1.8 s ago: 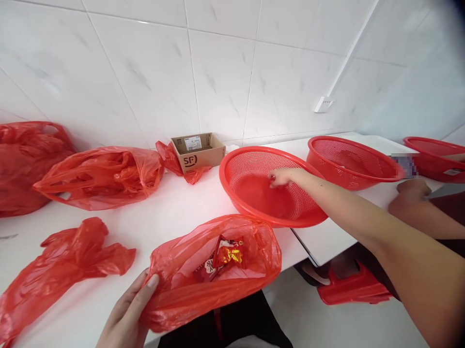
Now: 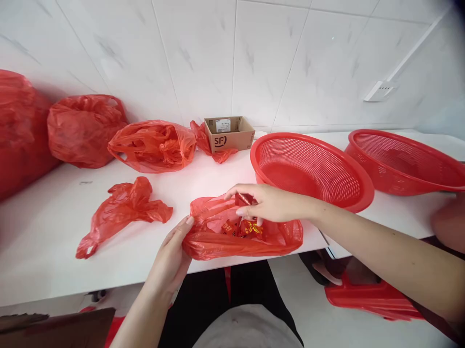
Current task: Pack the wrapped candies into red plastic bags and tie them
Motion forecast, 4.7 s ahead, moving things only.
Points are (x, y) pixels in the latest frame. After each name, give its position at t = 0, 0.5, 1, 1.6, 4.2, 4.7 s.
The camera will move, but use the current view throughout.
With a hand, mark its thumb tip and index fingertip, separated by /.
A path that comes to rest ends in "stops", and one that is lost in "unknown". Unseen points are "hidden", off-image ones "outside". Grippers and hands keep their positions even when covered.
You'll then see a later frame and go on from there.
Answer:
red plastic bag: (241, 230) (241, 226) (240, 228) (232, 226) (229, 225) (237, 208)
dark red wrapped candy: (243, 201) (217, 223) (217, 223) (217, 223) (217, 223) hidden
left hand: (195, 217)/(204, 212) (191, 222)/(197, 213) (199, 229)/(200, 218) (188, 220)/(183, 214) (187, 210)/(186, 200) (176, 175)/(175, 179)
right hand: (238, 217)/(225, 205) (246, 192)/(231, 182) unknown

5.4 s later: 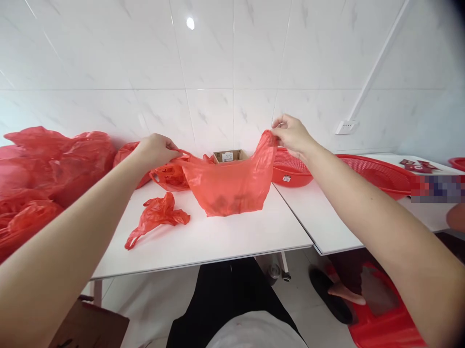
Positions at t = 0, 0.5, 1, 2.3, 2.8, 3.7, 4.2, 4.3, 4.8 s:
red plastic bag: (230, 186) (226, 176) (217, 192) (239, 185) (227, 201) (233, 194) (227, 206) stops
left hand: (180, 158)/(178, 157) (226, 134)/(227, 120) (226, 140)/(227, 151) (219, 177)/(221, 185) (232, 168)/(230, 178) (233, 176)/(231, 176) (228, 178)/(229, 176) (230, 176)/(231, 175) (226, 176)/(224, 180)
right hand: (268, 137)/(271, 129) (240, 128)/(240, 120) (226, 146)/(220, 140) (251, 153)/(255, 160) (223, 157)/(228, 164) (237, 176)/(237, 169) (235, 181)/(232, 174) (236, 177)/(231, 176) (248, 185)/(242, 189)

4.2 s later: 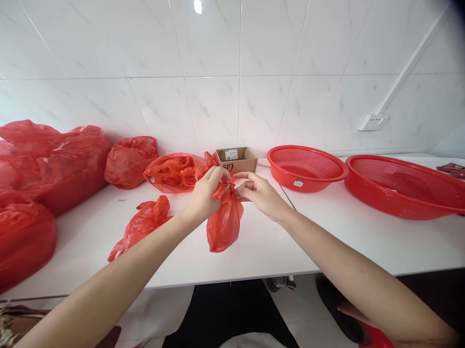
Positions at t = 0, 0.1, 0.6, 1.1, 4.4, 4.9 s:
red plastic bag: (225, 221) (225, 219) (228, 221) (224, 221) outside outside
large brown cardboard box: (36, 327) (36, 327) (36, 327) (36, 327) hidden (62, 308)
left hand: (227, 187)/(229, 185) (229, 184)/(231, 184) (225, 185)/(222, 189) (231, 179)/(231, 185) unknown
right hand: (236, 191)/(233, 181) (237, 186)/(232, 184) (252, 196)/(245, 200) (230, 192)/(223, 198) (215, 264)/(209, 261) (217, 262)/(211, 261)

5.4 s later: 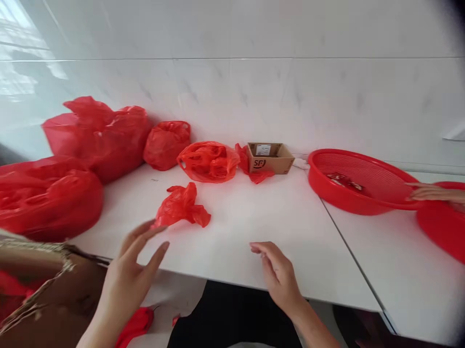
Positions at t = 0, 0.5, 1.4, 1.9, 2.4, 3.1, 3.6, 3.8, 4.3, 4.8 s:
red plastic bag: (182, 208) (226, 221) (250, 216) (246, 233) (253, 226) (267, 226) (263, 229) (268, 229) (262, 232) (262, 260)
red plastic colander basket: (362, 182) (362, 182) (362, 182) (362, 182) (362, 182) (362, 182) (362, 182) (362, 182) (382, 198) (366, 208)
left hand: (164, 245)/(162, 229) (207, 235)/(210, 227) (233, 238)/(230, 214) (241, 219)/(239, 234) (207, 206)/(203, 209) (223, 215)/(231, 213) (215, 219)/(233, 210) (226, 227)/(239, 211) (234, 233)/(243, 215) (232, 245)/(240, 226)
right hand: (264, 253)/(252, 245) (287, 241)/(284, 234) (289, 226)/(288, 226) (280, 236)/(294, 209) (306, 211)/(306, 210) (316, 219)/(314, 216) (302, 244)/(279, 232) (322, 217)/(311, 204) (334, 206)/(327, 195) unknown

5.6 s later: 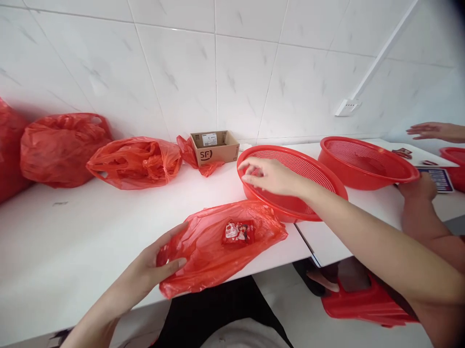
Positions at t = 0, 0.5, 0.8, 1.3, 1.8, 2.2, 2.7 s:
red and black wrapped candy: hidden (256, 182) (224, 206) (205, 235) stops
red wrapped candy: hidden hidden (279, 178) (279, 178) (246, 206) (193, 250) (193, 250)
left hand: (186, 253)/(188, 223) (166, 273)/(163, 243) (177, 263)/(169, 239) (167, 259)/(158, 242) (167, 261)/(156, 243) (167, 254)/(151, 227) (162, 262)/(150, 234)
right hand: (244, 183)/(237, 175) (251, 181)/(250, 176) (228, 222)/(224, 209) (278, 177)/(278, 162) unknown

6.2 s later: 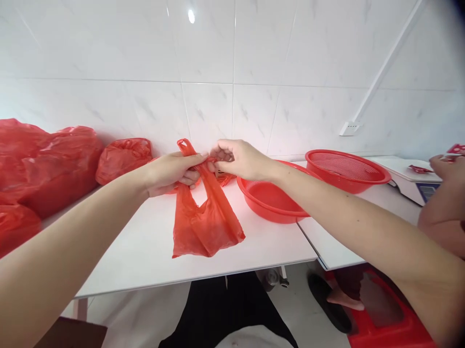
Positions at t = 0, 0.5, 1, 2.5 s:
red plastic bag: (206, 220) (210, 208) (221, 210) (221, 212)
left hand: (213, 155)/(205, 173) (205, 185)/(210, 189) (196, 178)/(197, 183) (215, 198)/(213, 198)
right hand: (217, 165)/(212, 159) (215, 160)/(203, 159) (241, 164)/(243, 176) (222, 196)/(219, 190)

